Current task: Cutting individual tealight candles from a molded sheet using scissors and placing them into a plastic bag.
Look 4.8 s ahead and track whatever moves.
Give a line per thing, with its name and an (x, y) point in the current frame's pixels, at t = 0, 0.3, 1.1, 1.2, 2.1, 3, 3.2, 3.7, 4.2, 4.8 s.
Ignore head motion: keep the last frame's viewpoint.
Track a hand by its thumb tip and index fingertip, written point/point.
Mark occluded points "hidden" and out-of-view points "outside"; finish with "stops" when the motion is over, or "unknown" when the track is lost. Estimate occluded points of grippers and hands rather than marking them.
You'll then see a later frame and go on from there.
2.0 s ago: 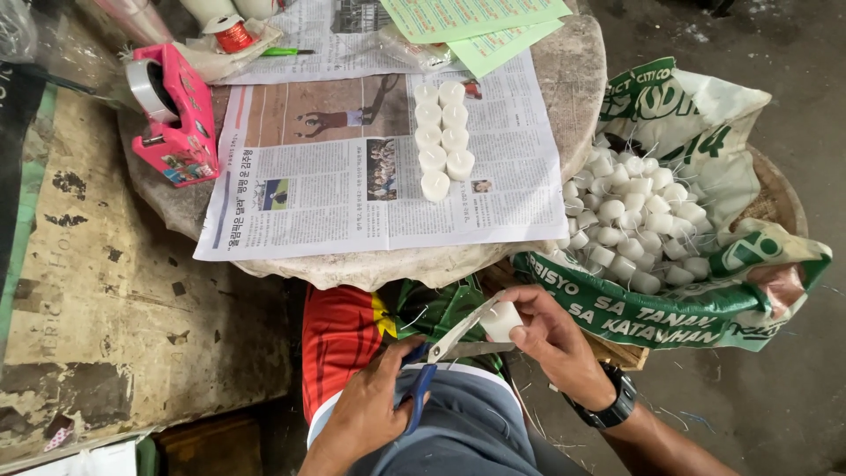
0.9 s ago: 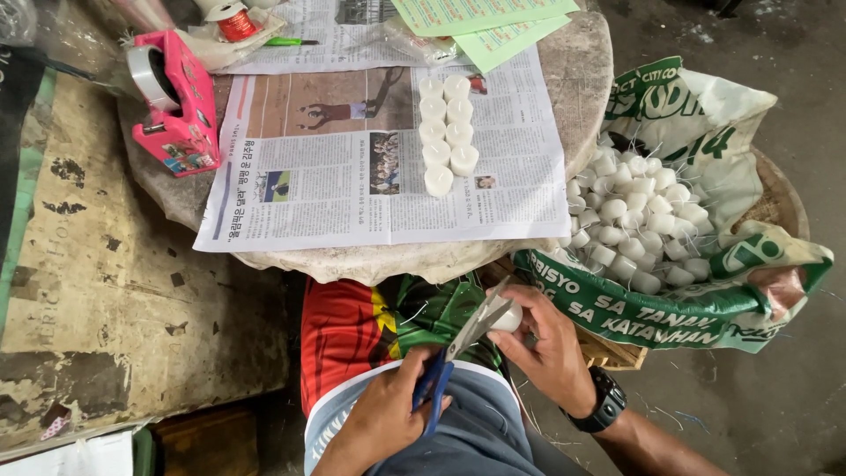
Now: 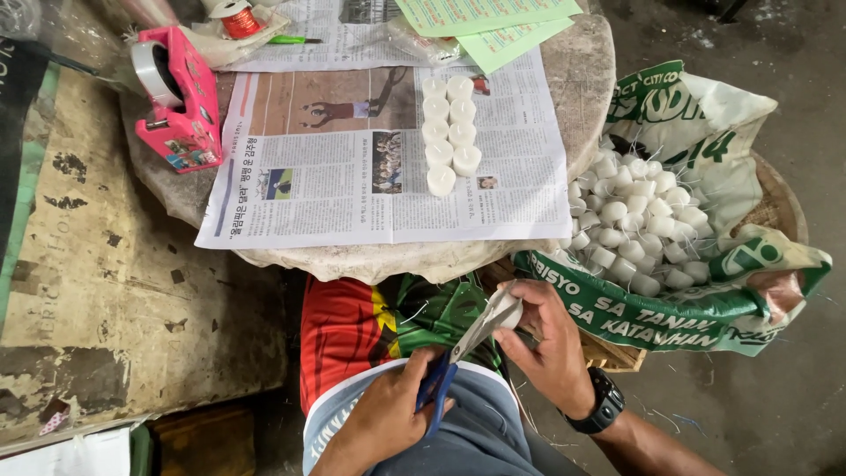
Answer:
blue-handled scissors: (453, 357) (453, 356) (457, 355) (460, 354) (461, 354) (460, 354) (458, 353) (387, 318) (360, 299) (322, 300)
white tealight candle: (505, 311) (505, 308) (507, 303) (509, 302) (506, 308) (506, 308) (507, 304) (515, 303) (495, 280) (466, 182)
left hand: (451, 403)/(440, 355) (451, 403)/(440, 355) (455, 401)/(443, 352) (456, 400)/(442, 356) (463, 406)/(448, 351) (462, 406)/(447, 349) (454, 401)/(445, 356) (405, 366)/(389, 318) (382, 348)/(365, 309) (347, 341)/(324, 303)
right hand: (497, 328)/(507, 292) (499, 328)/(509, 294) (507, 322)/(513, 287) (508, 321)/(514, 287) (501, 326)/(515, 306) (503, 328)/(520, 301) (504, 323)/(522, 296) (542, 305)/(526, 275) (500, 284)/(516, 278) (478, 236)/(490, 224)

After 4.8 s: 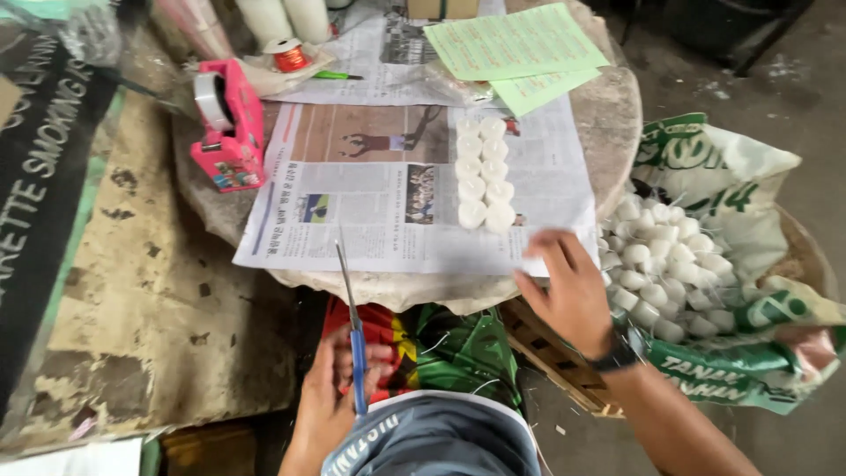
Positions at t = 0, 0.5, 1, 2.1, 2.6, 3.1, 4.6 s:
blue-handled scissors: (356, 325) (266, 216) hidden (270, 183) stops
stack of plastic bags with red logo: (460, 87) (460, 87) (460, 87) (466, 50) (463, 59) (424, 77) (430, 58)
green printed label sheets: (518, 48) (518, 48) (518, 48) (520, 19) (521, 33) (532, 31) (537, 43)
left hand: (379, 368)/(357, 328) (256, 271)/(246, 234) (269, 216)/(257, 211) (461, 67)/(467, 63) (450, 63)/(446, 71) (393, 109)/(388, 109) (413, 70)/(425, 75)

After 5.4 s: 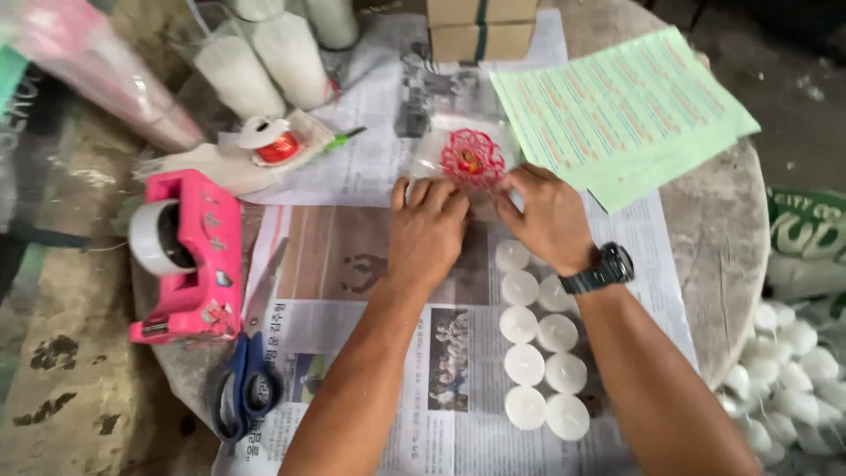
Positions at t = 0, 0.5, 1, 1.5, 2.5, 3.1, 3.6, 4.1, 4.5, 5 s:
white tealight candle: (513, 255) (513, 255) (513, 255) (513, 255) (513, 255) (513, 255) (513, 255) (513, 255) (513, 255) (475, 235)
stack of plastic bags with red logo: (468, 161) (466, 157) (472, 159) (467, 166) (445, 150) stops
clear plastic bag: hidden hidden (468, 206) (412, 174) (365, 98) (518, 157) (515, 163) (477, 155) (511, 153) (507, 189)
left hand: (464, 201)/(458, 207) (456, 196)/(453, 198) (491, 214)/(478, 199) (339, 151)/(359, 158) (312, 161)/(330, 137) (426, 184)/(441, 192) (394, 177)/(402, 184) (418, 175)/(413, 189) (499, 205)/(499, 196) (492, 264)/(497, 222)
right hand: (495, 194)/(501, 189) (494, 200)/(488, 184) (495, 202)/(499, 171) (495, 207)/(490, 177) (493, 211)/(479, 187) (631, 126)/(587, 112) (678, 110)/(648, 112) (541, 174)/(538, 173) (525, 181)/(514, 171) (531, 166)/(524, 155)

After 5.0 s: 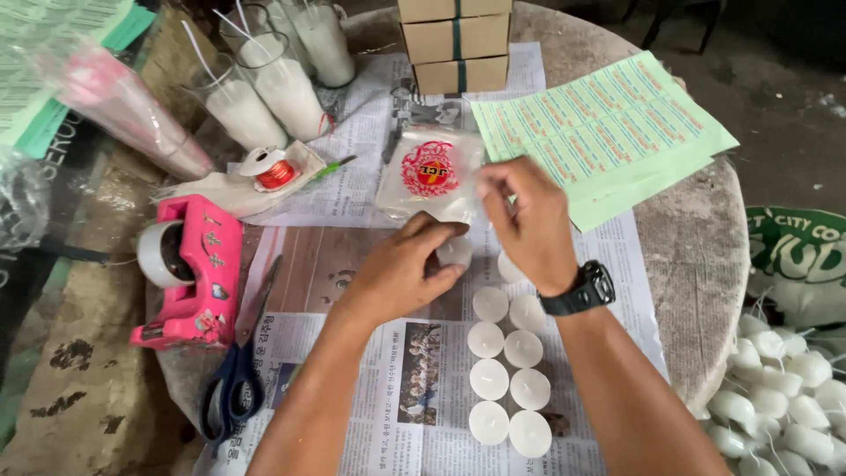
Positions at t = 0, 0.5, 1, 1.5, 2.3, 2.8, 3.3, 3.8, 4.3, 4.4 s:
white tealight candle: (453, 251) (361, 349) (331, 373) (356, 367) (372, 346) (363, 326) (368, 312) (367, 303) stops
clear plastic bag: (465, 205) (387, 271) (381, 267) (389, 264) (406, 267) (388, 276) (389, 267) (383, 264) (380, 259) (381, 253)
left hand: (455, 274)/(463, 236) (356, 376)/(348, 329) (331, 395)/(317, 356) (362, 390)/(345, 353) (391, 367)/(368, 339) (377, 348)/(347, 312) (369, 335)/(352, 321) (361, 328)/(354, 304) (505, 282)/(526, 254) (502, 269)/(524, 234)
right hand: (485, 184)/(480, 175) (396, 343)/(381, 321) (389, 352)/(388, 327) (400, 330)/(406, 333) (399, 326)/(401, 327) (386, 336)/(393, 335) (388, 341)/(387, 298) (394, 311)/(391, 304) (395, 306)/(399, 289) (401, 304)/(406, 290)

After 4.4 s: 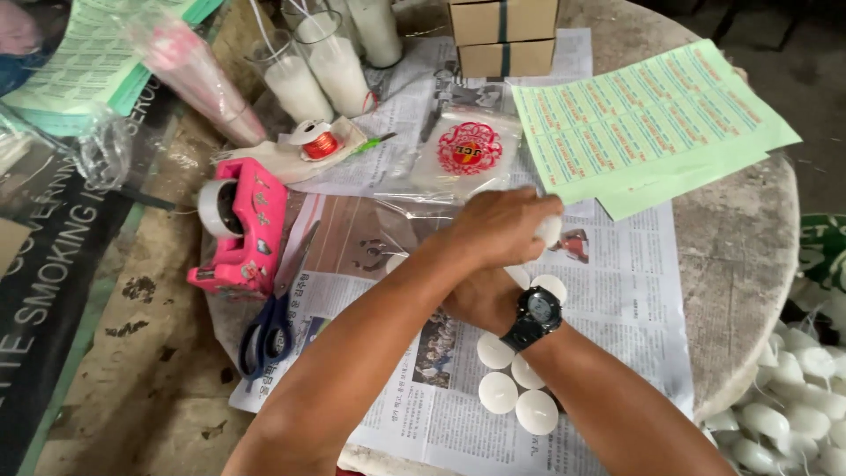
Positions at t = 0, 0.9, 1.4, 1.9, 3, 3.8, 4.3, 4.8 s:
white tealight candle: (397, 263) (397, 263) (397, 263) (391, 261) (385, 257) (375, 263) (378, 247) (344, 269)
white tealight candle: (547, 230) (420, 305) (420, 291) (415, 269) (417, 257) (410, 245) stops
clear plastic bag: (416, 227) (421, 241) (422, 237) (392, 237) (404, 233) (401, 237) (408, 240) (406, 242)
left hand: (533, 246)/(558, 213) (422, 328)/(407, 291) (431, 311)/(402, 282) (418, 292)/(385, 269) (399, 287)/(390, 262) (398, 286)/(372, 247) (377, 282)/(368, 241) (512, 298)/(518, 270)
right hand: (431, 277)/(437, 265) (422, 272)/(421, 272) (425, 274)/(417, 278) (431, 279)/(422, 264) (440, 271)/(447, 254) (431, 278)/(442, 253) (438, 284)/(440, 256) (503, 182)/(502, 175)

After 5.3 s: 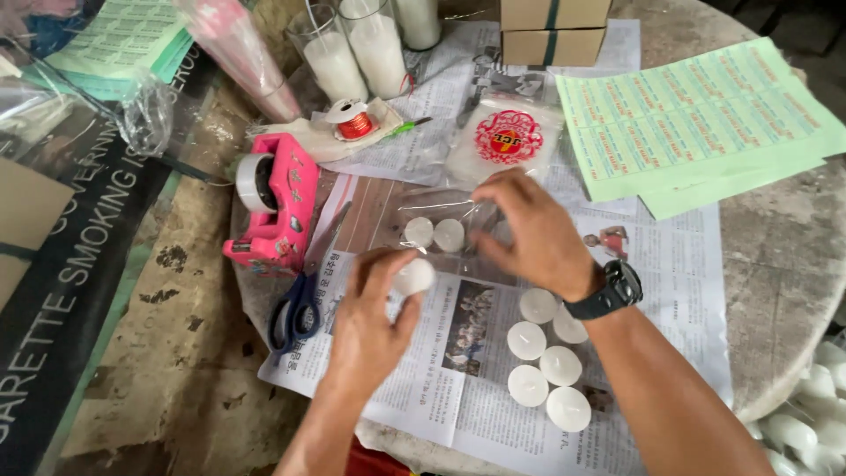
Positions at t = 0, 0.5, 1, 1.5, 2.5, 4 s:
white tealight candle: (414, 276) (435, 298) (421, 293) (418, 285) (426, 274) (422, 260)
white tealight candle: (586, 284) (586, 284) (586, 284) (586, 284) (586, 284) (400, 289)
left hand: (421, 294)/(419, 249) (438, 314)/(430, 279) (426, 312)/(419, 274) (418, 300)/(410, 274) (432, 295)/(420, 265) (406, 308)/(388, 273)
right hand: (475, 233)/(476, 196) (458, 256)/(454, 245) (447, 267)/(442, 256) (444, 280)/(436, 268) (467, 269)/(456, 250) (463, 274)/(467, 235)

